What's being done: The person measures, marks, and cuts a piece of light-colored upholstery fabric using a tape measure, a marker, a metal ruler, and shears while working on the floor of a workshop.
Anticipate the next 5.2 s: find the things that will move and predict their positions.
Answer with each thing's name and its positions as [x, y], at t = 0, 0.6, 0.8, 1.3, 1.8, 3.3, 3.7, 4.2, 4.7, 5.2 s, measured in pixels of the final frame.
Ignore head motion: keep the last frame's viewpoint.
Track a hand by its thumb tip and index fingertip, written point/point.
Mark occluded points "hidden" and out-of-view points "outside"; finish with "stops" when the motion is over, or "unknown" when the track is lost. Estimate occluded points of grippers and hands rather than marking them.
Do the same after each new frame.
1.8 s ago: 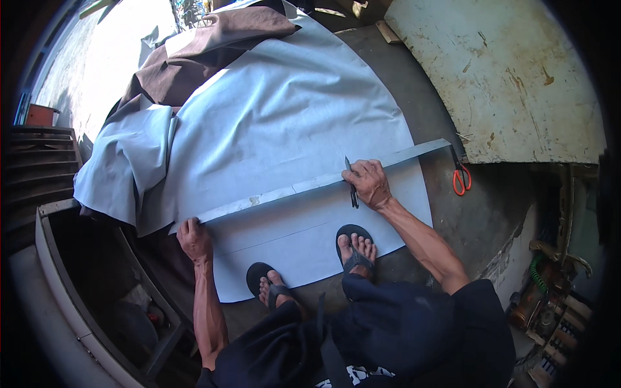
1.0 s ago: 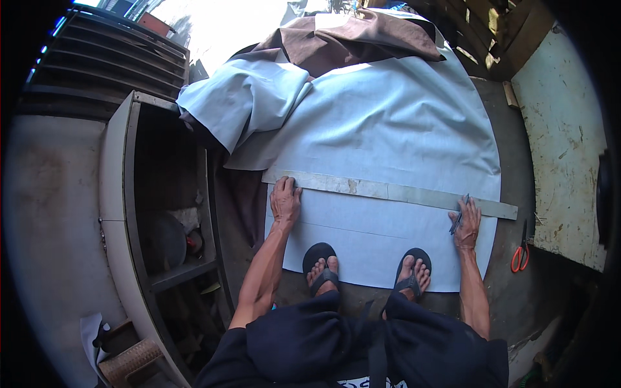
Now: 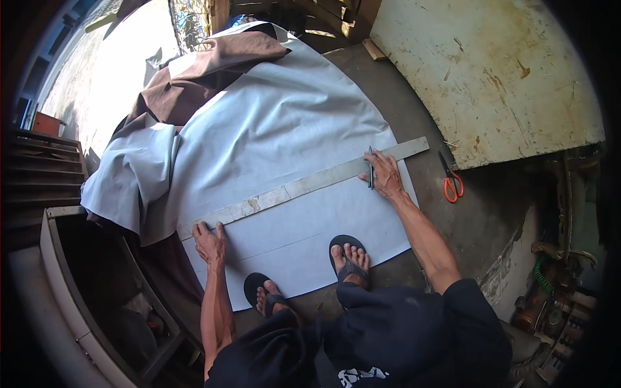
long metal ruler: [305, 185] [319, 184] [313, 183] [274, 200] hidden hidden [310, 186] [324, 213] [407, 146] [432, 163]
black marker pen: [371, 171] [368, 190] [369, 187] [240, 193] [194, 212] [354, 152] [410, 138] [386, 193] [451, 231] [421, 204]
left hand: [218, 225]/[203, 224] [224, 221]/[207, 220] [231, 217]/[210, 221] [241, 218]/[211, 220] unknown
right hand: [365, 175]/[369, 157] [367, 183]/[366, 173] [368, 180]/[367, 171] [230, 197]/[233, 197] [187, 220]/[188, 215] [347, 154]/[351, 159] [404, 139]/[404, 143] [379, 206]/[384, 195] [443, 223]/[446, 226] [412, 200]/[419, 194]

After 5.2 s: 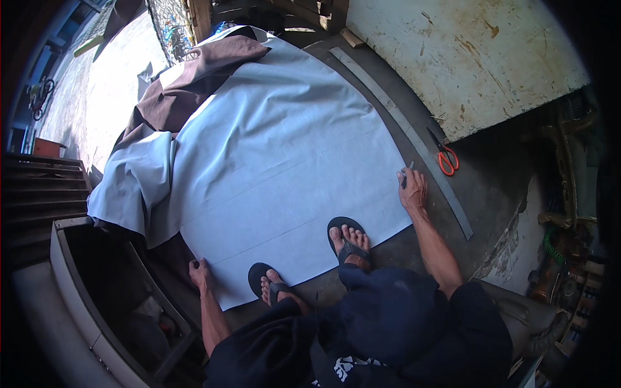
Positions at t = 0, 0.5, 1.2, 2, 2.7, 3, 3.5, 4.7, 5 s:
black marker pen: [406, 177] [414, 196] [400, 241] stops
light upholstery fabric with brown reverse: [267, 153] [257, 152] [263, 145] [262, 149] [267, 168] [277, 158] [271, 149] [273, 161] [268, 165]
left hand: [201, 258]/[196, 261] [205, 271]/[202, 273] [204, 252]/[194, 251] [198, 245]/[179, 239] [199, 253]/[182, 248] [198, 252]/[181, 250] [198, 249]/[179, 246] [201, 243]/[187, 239] [196, 237]/[186, 238]
right hand: [398, 175]/[404, 168] [410, 193]/[418, 191] [386, 152]/[393, 148] [365, 119]/[376, 115] [392, 157]/[402, 152] [407, 179]/[413, 176] [395, 183]/[405, 182] [411, 159]/[415, 162] [373, 118]/[378, 119]

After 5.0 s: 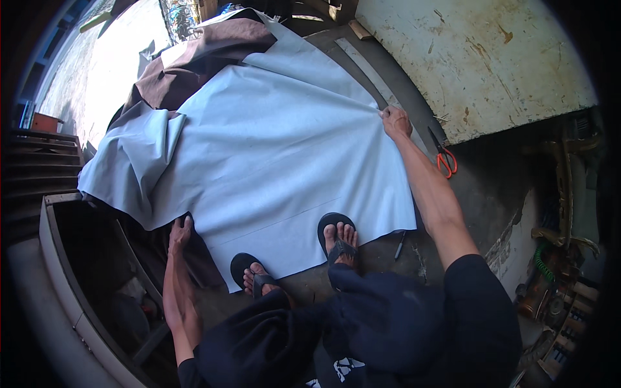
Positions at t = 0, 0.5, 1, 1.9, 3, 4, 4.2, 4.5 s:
light upholstery fabric with brown reverse: [272, 150] [280, 142] [282, 143] [290, 148] [293, 150] [289, 143] [281, 140] [287, 138]
left hand: [190, 216]/[181, 216] [194, 218]/[189, 215] [202, 233]/[187, 228] [225, 240]/[219, 242] [230, 232]/[227, 237] [230, 237]/[223, 238] [199, 208]/[202, 215] [184, 183]/[185, 183]
right hand: [383, 113]/[388, 114] [396, 169]/[414, 163] [414, 199]/[423, 196] [421, 201]/[427, 199] [424, 197]/[427, 198] [423, 197]/[430, 188] [407, 155]/[416, 143] [372, 104]/[380, 102]

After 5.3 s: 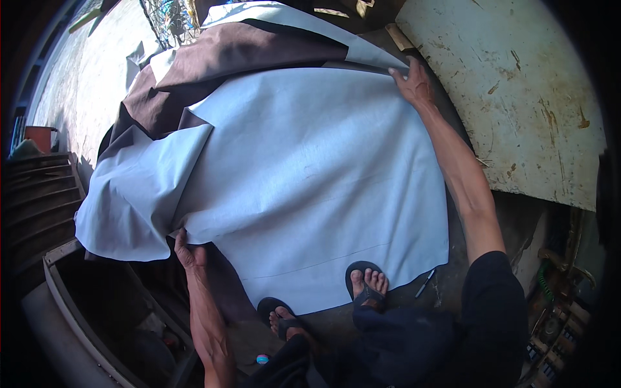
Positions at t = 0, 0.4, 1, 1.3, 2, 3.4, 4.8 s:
light upholstery fabric with brown reverse: [286, 160] [295, 164] [294, 166] [303, 163] [291, 165] [300, 186] [288, 158]
left hand: [180, 230]/[181, 222] [176, 235]/[178, 225] [210, 244]/[192, 236] [198, 239]/[184, 237] [237, 271]/[234, 266] [251, 302]/[242, 301] [140, 216]/[143, 205]
right hand: [403, 67]/[408, 60] [432, 119]/[437, 113] [435, 213]/[439, 210] [439, 211]/[441, 208] [433, 218]/[437, 215] [433, 242]/[439, 239] [416, 123]/[422, 118]

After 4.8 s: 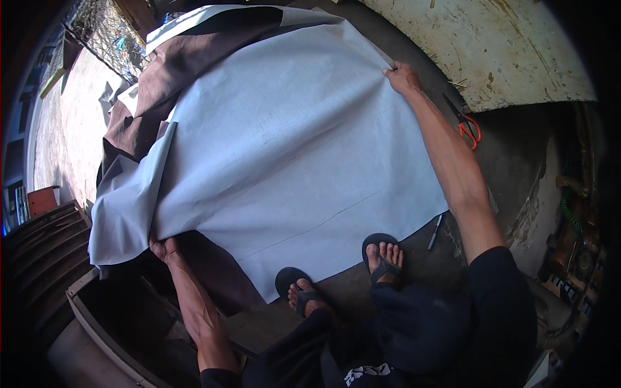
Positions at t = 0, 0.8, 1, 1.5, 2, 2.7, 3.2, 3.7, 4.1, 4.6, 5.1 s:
light upholstery fabric with brown reverse: [272, 141] [284, 145] [270, 150] [275, 141] [277, 137] [277, 137] [277, 137] [277, 137] [277, 137] [277, 148] [279, 146]
left hand: [150, 227]/[152, 217] [219, 165]/[199, 156] [247, 199]/[231, 183] [246, 198]/[232, 179] [344, 199]/[334, 166] [325, 215]/[321, 191] [235, 203]/[222, 186] [229, 233]/[212, 224] [237, 257]/[221, 248] [268, 278]/[259, 281] [262, 280]/[253, 278]
right hand: [384, 71]/[391, 66] [321, 99]/[320, 80] [333, 176]/[328, 151] [414, 163]/[430, 145] [436, 196]/[437, 196] [398, 162]/[409, 142] [393, 127]/[405, 108] [383, 187]/[389, 164] [412, 169]/[419, 147] unknown

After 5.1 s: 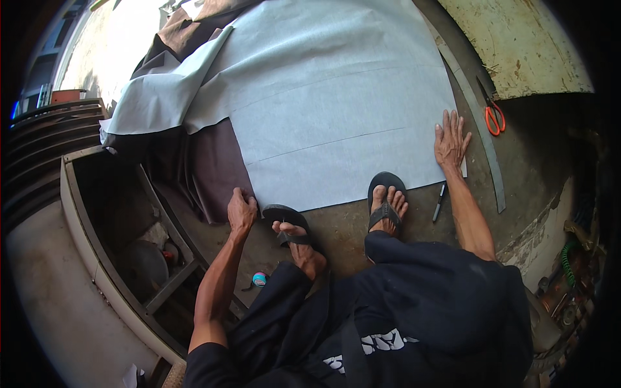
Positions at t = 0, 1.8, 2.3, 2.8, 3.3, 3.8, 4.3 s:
light upholstery fabric with brown reverse: [310, 80] [321, 65] [314, 69] stops
left hand: [254, 197]/[246, 194] [418, 130]/[432, 113] [433, 86]/[438, 63] [430, 75]/[436, 58] [430, 76]/[436, 59] [427, 151]/[438, 134] [437, 99]/[445, 81]

